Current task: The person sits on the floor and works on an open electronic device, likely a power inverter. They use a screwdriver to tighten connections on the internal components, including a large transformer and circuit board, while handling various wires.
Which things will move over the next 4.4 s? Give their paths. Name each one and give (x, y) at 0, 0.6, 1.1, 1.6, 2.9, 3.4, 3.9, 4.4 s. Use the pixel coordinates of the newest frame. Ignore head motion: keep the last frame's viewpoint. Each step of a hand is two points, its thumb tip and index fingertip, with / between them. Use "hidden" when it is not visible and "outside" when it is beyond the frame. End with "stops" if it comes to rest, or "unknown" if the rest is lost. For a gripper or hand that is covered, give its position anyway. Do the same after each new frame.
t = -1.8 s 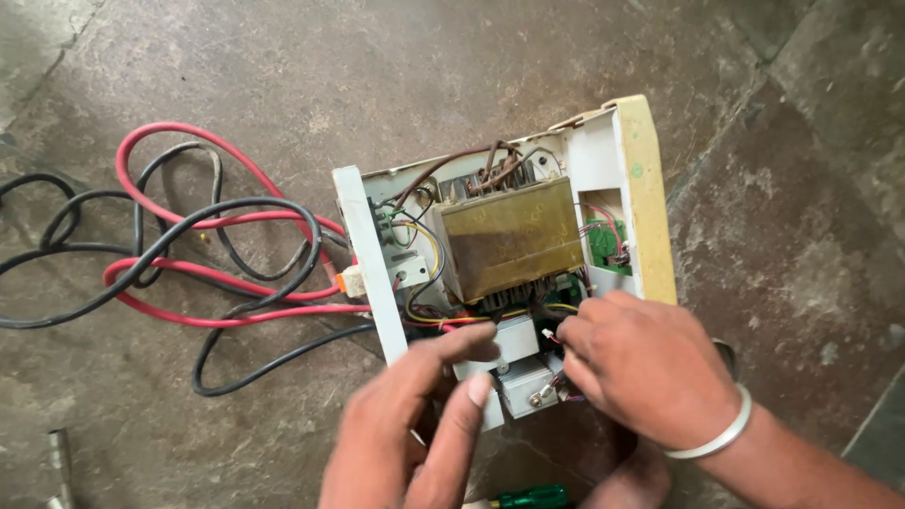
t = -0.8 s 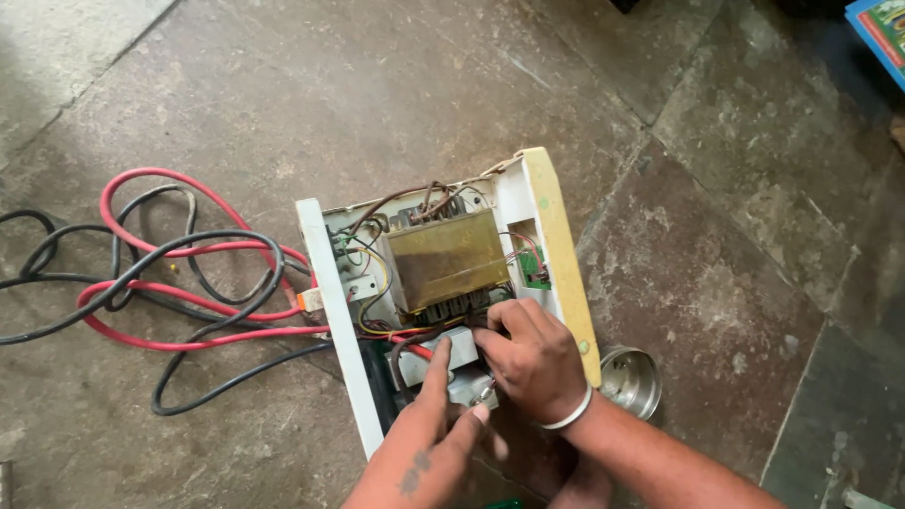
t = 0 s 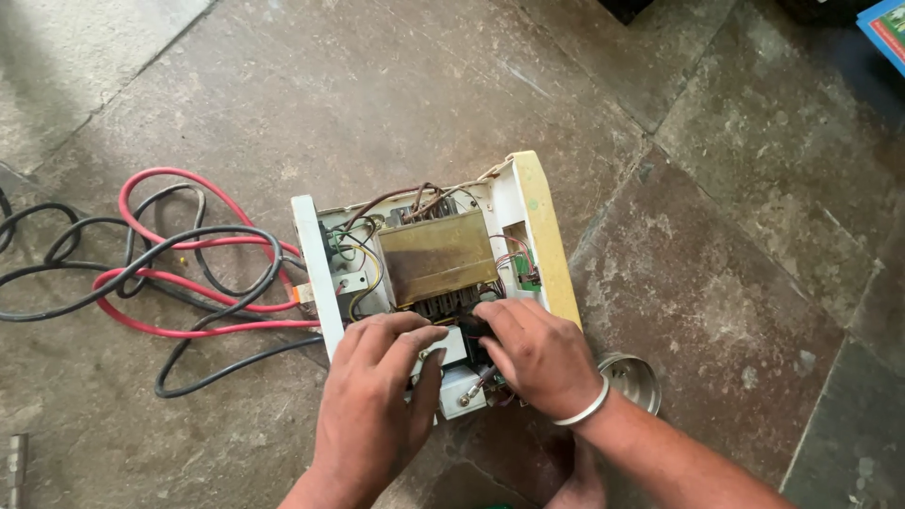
thick brown wire with ring terminal: (484, 379) (484, 379) (484, 379) (483, 371) (499, 356) (502, 356) (504, 369) (502, 357)
small metal bolt: (464, 400) (464, 400) (464, 400) (462, 387) (503, 425) (510, 437) hidden hidden
left hand: (434, 358)/(436, 330) (420, 344)/(425, 312) (431, 353)/(433, 328) (453, 403)/(447, 390) (491, 410)/(482, 403) (495, 422)/(490, 409) (488, 396)/(478, 393) (487, 400)/(476, 396)
right hand: (485, 344)/(481, 308) (479, 332)/(482, 311) (486, 337)/(485, 321) (504, 381)/(506, 361) (506, 393)/(480, 344) (504, 390)/(478, 343) (505, 393)/(481, 346) (500, 396)/(480, 345)

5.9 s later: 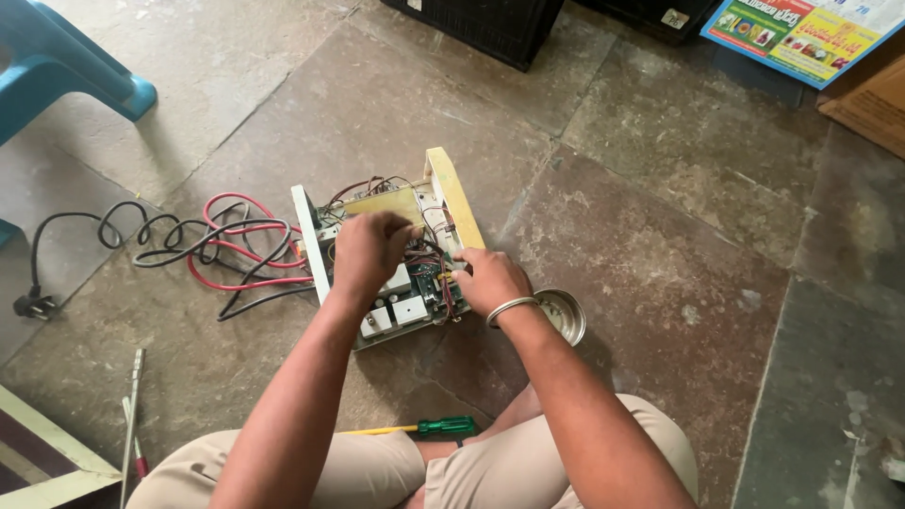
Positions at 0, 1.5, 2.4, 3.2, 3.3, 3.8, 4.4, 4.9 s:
thick brown wire with ring terminal: (440, 254) (416, 247) (416, 224) stops
left hand: (418, 228)/(408, 227) (305, 346)/(293, 335) (314, 354)/(300, 339) (338, 261)/(330, 234) (350, 253)/(339, 200) (354, 252)/(379, 180) (366, 266)/(376, 257) (324, 238)/(331, 212)
right hand: (456, 274)/(455, 256) (425, 258)/(440, 211) (426, 235)/(440, 209) (421, 266)/(419, 264) (425, 266)/(428, 270) (422, 265)/(432, 273) (422, 261)/(424, 264) (417, 262)/(424, 270)

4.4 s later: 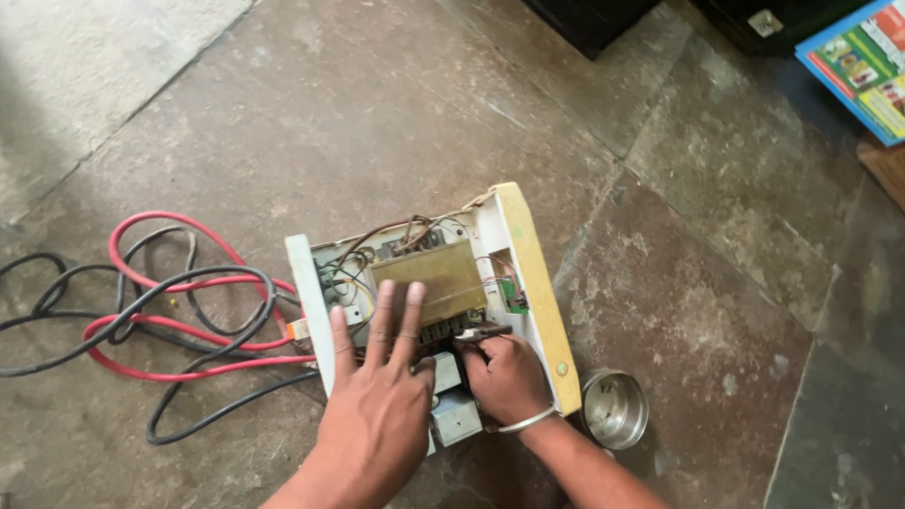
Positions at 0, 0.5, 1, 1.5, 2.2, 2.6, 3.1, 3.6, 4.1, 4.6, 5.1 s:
yellow, red and black wire bundle with white connector: (433, 344) (433, 344) (442, 347) (453, 349) (461, 344) (452, 384) (463, 366) (468, 363) stops
left hand: (418, 394)/(422, 369) (368, 374)/(368, 319) (426, 370)/(417, 344) (458, 381)/(435, 355) (441, 356)/(424, 351) (434, 406)/(439, 375) (443, 381)/(428, 373) (422, 391)/(430, 368) (416, 398)/(437, 358) (455, 434)/(443, 345) (331, 357)/(322, 320)
right hand: (462, 346)/(461, 345) (457, 350)/(461, 354) (493, 356)/(482, 352) (489, 363)/(475, 358) (480, 382)/(472, 366) (482, 391)/(475, 370) (475, 406)/(481, 402) (471, 369)/(483, 383) (459, 366)/(469, 367) (467, 351)/(473, 350) (463, 362)/(471, 362)

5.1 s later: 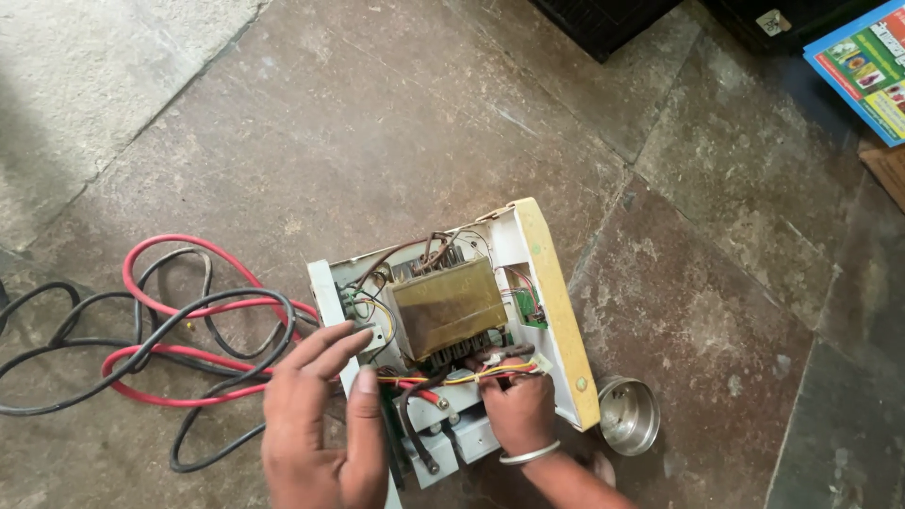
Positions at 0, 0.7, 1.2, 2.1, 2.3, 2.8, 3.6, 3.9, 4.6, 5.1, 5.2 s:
left hand: (366, 379)/(357, 341) (457, 458)/(438, 441) (437, 426)/(432, 373) (454, 427)/(441, 371) (428, 414)/(415, 361) (438, 420)/(437, 365) (441, 422)/(428, 359) (443, 430)/(426, 350) (460, 412)/(455, 391) (481, 425)/(475, 418) (486, 424)/(481, 416)
right hand: (480, 372)/(488, 371) (468, 393)/(481, 364) (460, 414)/(481, 367) (465, 408)/(483, 368) (450, 423)/(473, 385) (467, 420)/(483, 378) (493, 400)/(481, 370) (492, 399)/(480, 364) (498, 384)/(496, 376) (513, 420)/(510, 403) (514, 414)/(526, 400)

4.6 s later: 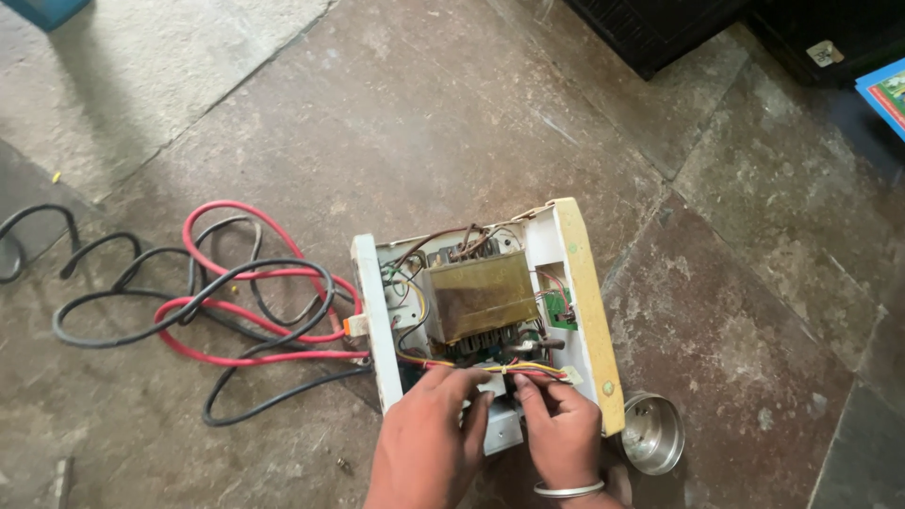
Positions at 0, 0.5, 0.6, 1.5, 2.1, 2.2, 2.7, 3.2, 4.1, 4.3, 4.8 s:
left hand: (487, 397)/(482, 378) (505, 414)/(498, 408) (511, 412)/(506, 405) (503, 413)/(516, 397) (456, 374)/(439, 339) (455, 382)/(437, 334) (460, 423)/(460, 391) (457, 427)/(462, 391) (454, 430)/(456, 372) stops
right hand: (521, 380)/(518, 373) (535, 415)/(532, 398) (536, 410)/(549, 397) (544, 399)/(534, 404) (507, 367)/(512, 363) (506, 365)/(512, 356) (503, 368)/(496, 356) (500, 358)/(505, 357) (501, 362)/(504, 363) (504, 367)/(499, 357) (502, 368)/(499, 356)

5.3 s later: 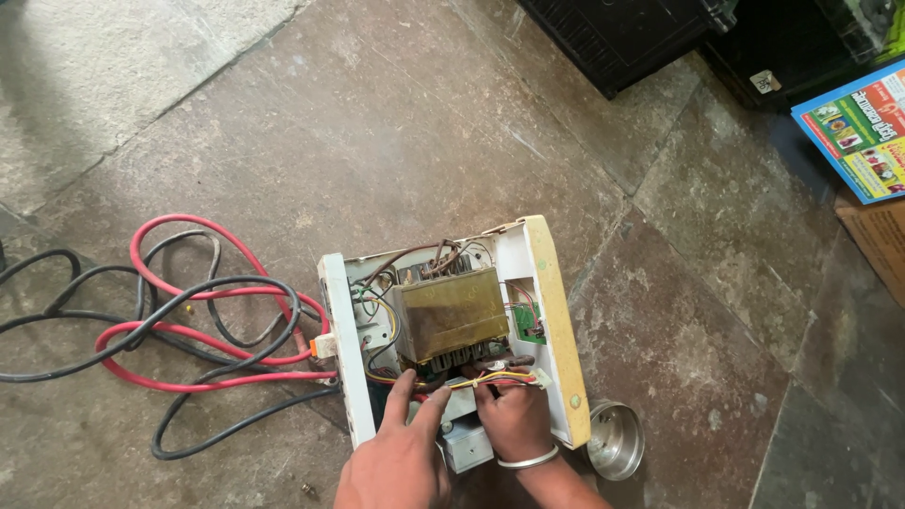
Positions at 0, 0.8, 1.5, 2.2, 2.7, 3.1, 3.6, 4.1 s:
yellow, red and black wire bundle with white connector: (493, 376) (489, 371) (473, 368) (424, 350) (441, 367) stops
left hand: (428, 457)/(444, 382) (437, 420)/(433, 400) (431, 413)/(412, 397) (404, 389)/(373, 370) (416, 407)/(380, 395) (414, 406)/(380, 393) (418, 411)/(387, 373) (414, 412)/(378, 392)
right hand: (476, 382)/(481, 372) (451, 371)/(461, 366) (442, 357)/(434, 358) (581, 289)/(563, 281) (516, 293)/(504, 280) (515, 292)/(503, 276) (515, 291)/(502, 278) (512, 291)/(497, 282)

